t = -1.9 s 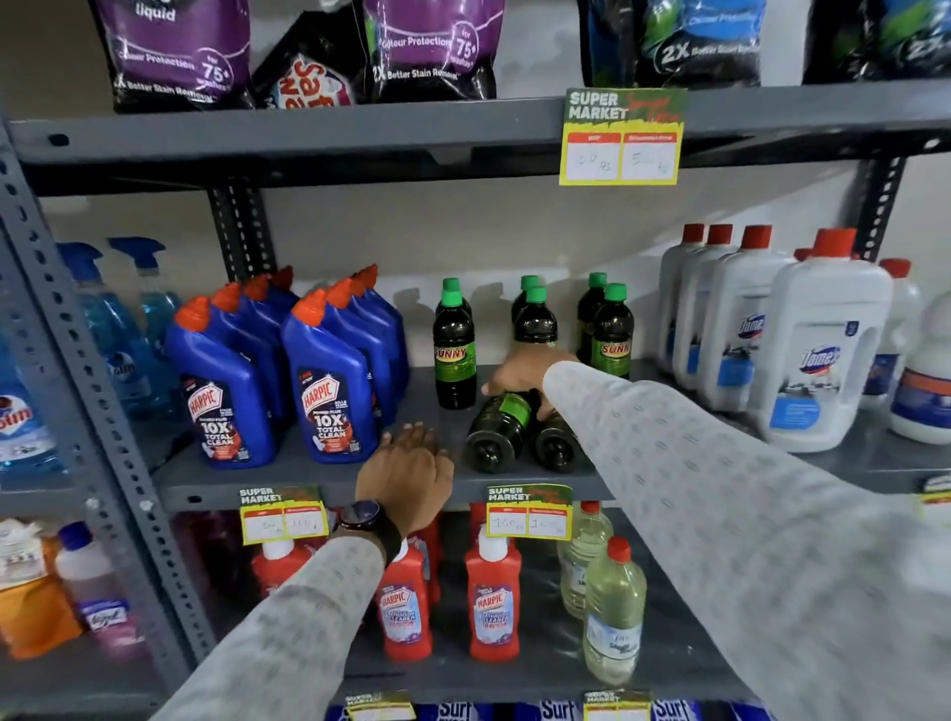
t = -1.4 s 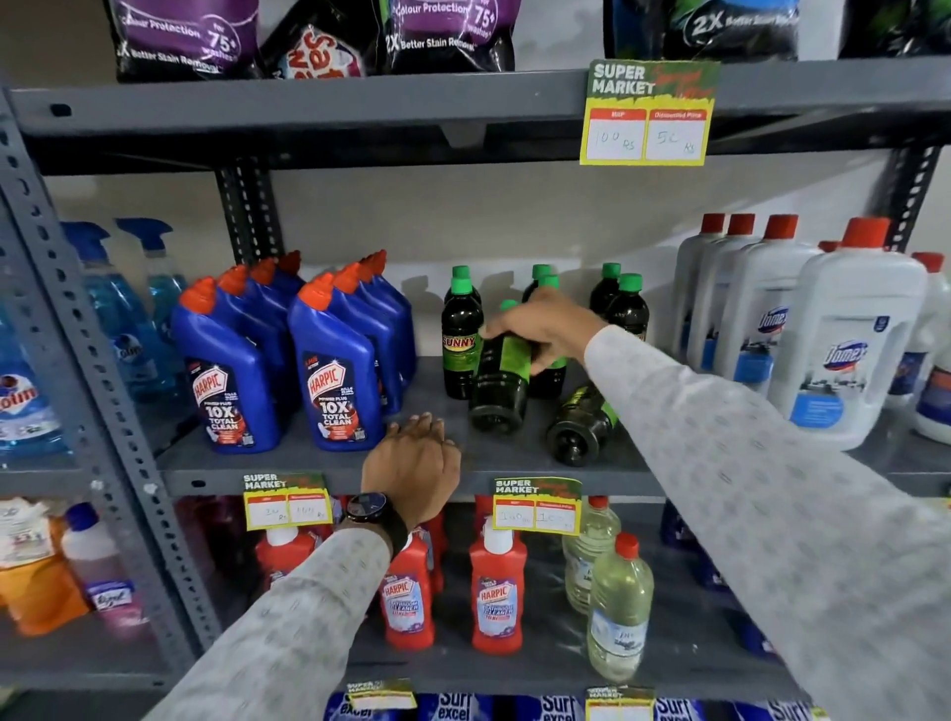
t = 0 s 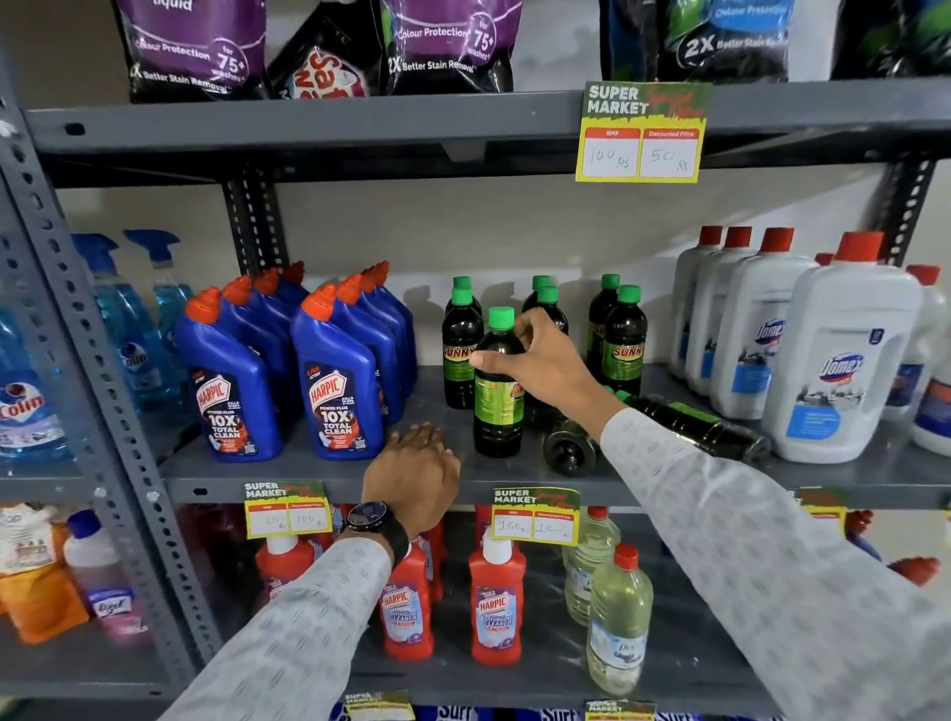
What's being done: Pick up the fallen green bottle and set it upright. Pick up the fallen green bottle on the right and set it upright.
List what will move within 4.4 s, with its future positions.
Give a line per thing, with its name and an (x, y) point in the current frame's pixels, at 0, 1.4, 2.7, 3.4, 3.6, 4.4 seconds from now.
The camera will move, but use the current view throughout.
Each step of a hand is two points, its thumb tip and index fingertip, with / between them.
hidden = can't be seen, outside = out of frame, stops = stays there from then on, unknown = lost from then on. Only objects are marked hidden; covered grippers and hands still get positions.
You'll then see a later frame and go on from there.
dark green Sunny bottle: (576, 439) (581, 437) (577, 382) stops
right hand: (476, 355)/(511, 335) (560, 407)/(604, 411) (564, 412)/(599, 367) (567, 421)/(596, 374) (552, 425)/(593, 378) (554, 425)/(595, 381)

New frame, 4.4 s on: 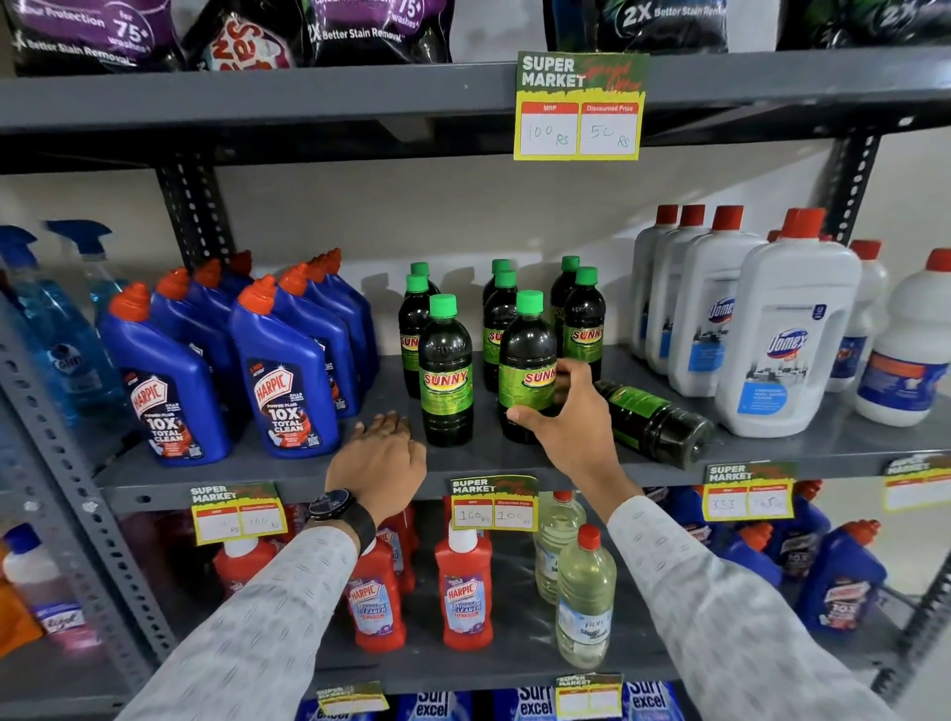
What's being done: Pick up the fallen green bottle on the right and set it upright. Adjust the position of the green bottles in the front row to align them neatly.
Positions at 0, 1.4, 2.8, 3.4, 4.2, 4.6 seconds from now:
dark green Sunny bottle: (446, 375) (446, 375) (446, 375) (446, 375) (419, 377) (409, 379)
dark green Sunny bottle: (651, 422) (643, 364) stops
left hand: (411, 439)/(403, 415) (412, 438)/(404, 414) (410, 439)/(402, 416) (432, 429)/(402, 386) (434, 435)/(412, 377) (422, 433)/(403, 380)
right hand: (511, 413)/(552, 366) (612, 366)/(660, 354) (608, 404)/(654, 364) (610, 415)/(630, 398) (507, 429)/(534, 387) (503, 429)/(529, 390)

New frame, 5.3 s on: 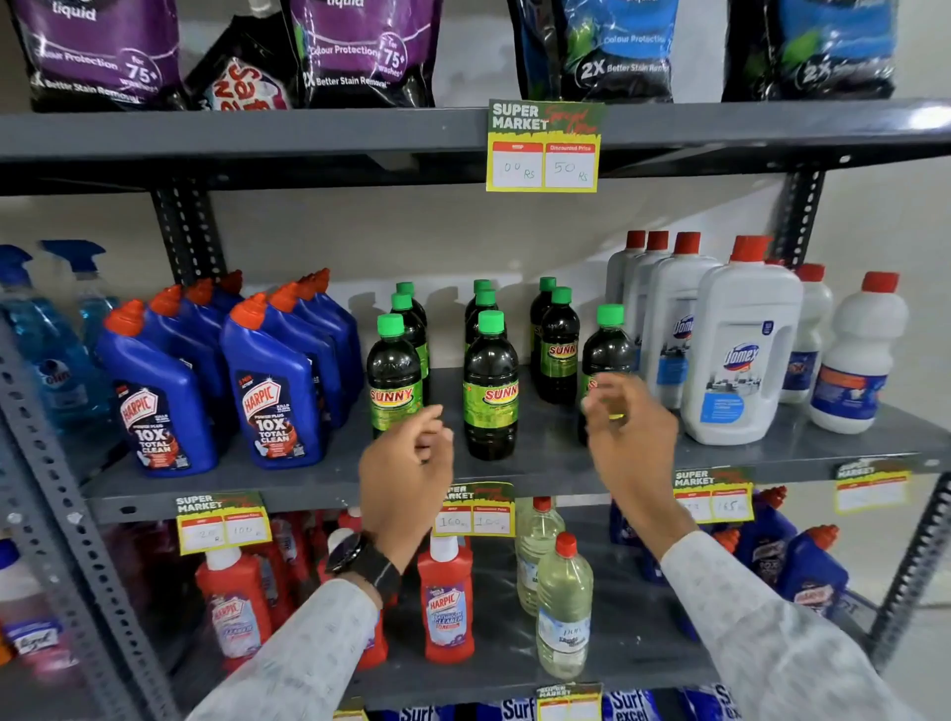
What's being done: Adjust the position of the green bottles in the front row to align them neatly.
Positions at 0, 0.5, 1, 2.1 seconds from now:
dark green Sunny bottle: (606, 372) (603, 381) (587, 384) (584, 385)
left hand: (443, 429)/(433, 397) (504, 443)/(472, 387) stops
right hand: (590, 406)/(598, 379) (591, 428)/(623, 385) (577, 438)/(604, 390) (575, 443)/(596, 396)

